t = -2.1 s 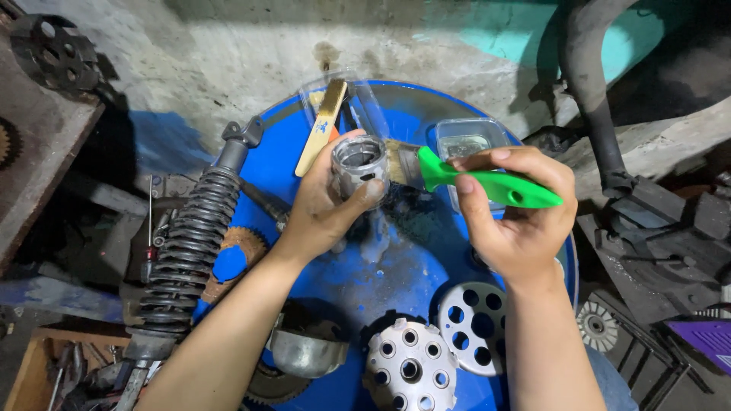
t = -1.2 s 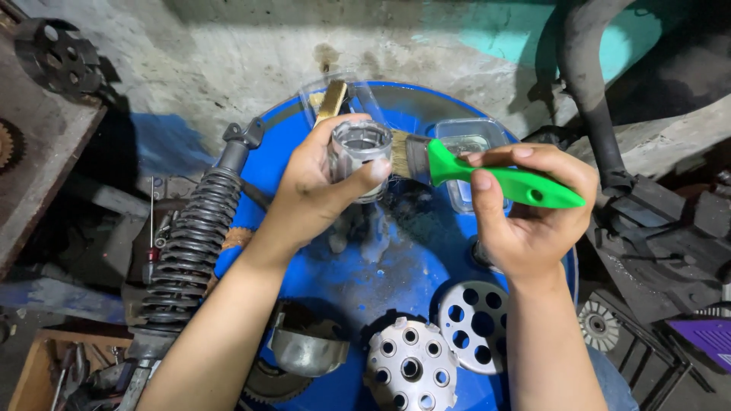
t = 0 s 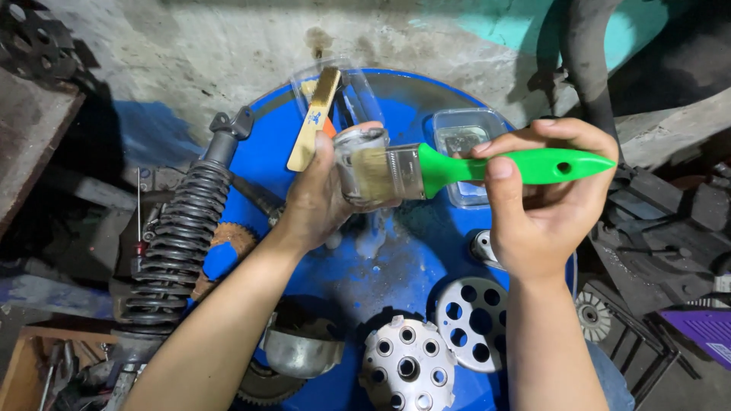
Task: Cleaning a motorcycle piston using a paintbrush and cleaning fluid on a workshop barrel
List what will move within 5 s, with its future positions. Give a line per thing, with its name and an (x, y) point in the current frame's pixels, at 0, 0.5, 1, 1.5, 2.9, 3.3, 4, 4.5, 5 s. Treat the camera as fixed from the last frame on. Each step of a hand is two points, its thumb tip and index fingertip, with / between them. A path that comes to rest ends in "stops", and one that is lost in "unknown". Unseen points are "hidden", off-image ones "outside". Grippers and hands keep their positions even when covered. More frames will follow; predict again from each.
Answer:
green-handled paintbrush: (471, 170) (473, 170) (457, 162) (472, 157) (455, 159) (462, 159) (474, 151) (461, 157) (461, 158)
left hand: (319, 137)/(380, 130) (326, 139)/(375, 123) (328, 141)/(373, 124) (332, 141)/(379, 128) (321, 134)/(365, 115) (326, 135)/(367, 115) (330, 135)/(372, 120) stops
right hand: (503, 157)/(546, 137) (500, 159)/(549, 139) (487, 151)/(517, 129) (515, 141)/(546, 123) (491, 146)/(522, 125) (498, 146)/(528, 128) (516, 141)/(548, 124) (500, 145)/(530, 128) (498, 145)/(530, 126)

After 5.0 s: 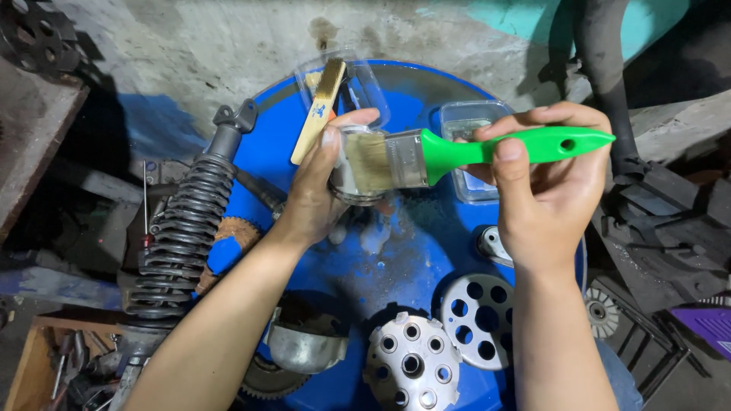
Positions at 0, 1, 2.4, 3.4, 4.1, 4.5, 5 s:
silver metal piston: (359, 166) (381, 170) (374, 161) (359, 147) (351, 141) (360, 147) (354, 138)
green-handled paintbrush: (469, 153) (503, 142) (502, 138) (513, 129) (502, 137) (512, 134) (492, 150)
left hand: (333, 132)/(379, 114) (397, 201)/(382, 118) (404, 200)/(390, 123) (388, 181)/(361, 109) (366, 172)/(354, 111) (369, 174)/(367, 110) (365, 163)/(348, 97)
right hand: (509, 140)/(543, 120) (549, 116)/(579, 112) (549, 118)/(579, 113) (563, 108)/(585, 107) (545, 119)/(576, 115) (561, 126)/(595, 113) (535, 146)/(575, 126)

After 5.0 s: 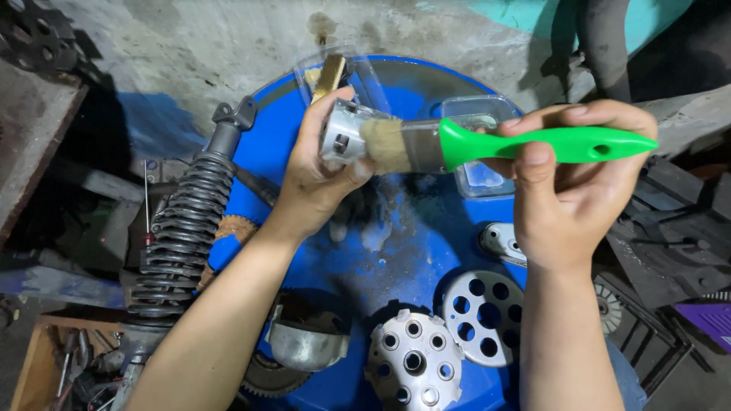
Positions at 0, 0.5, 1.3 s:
left hand: (366, 161)/(349, 93) (354, 145)/(353, 107) (299, 109)/(365, 119)

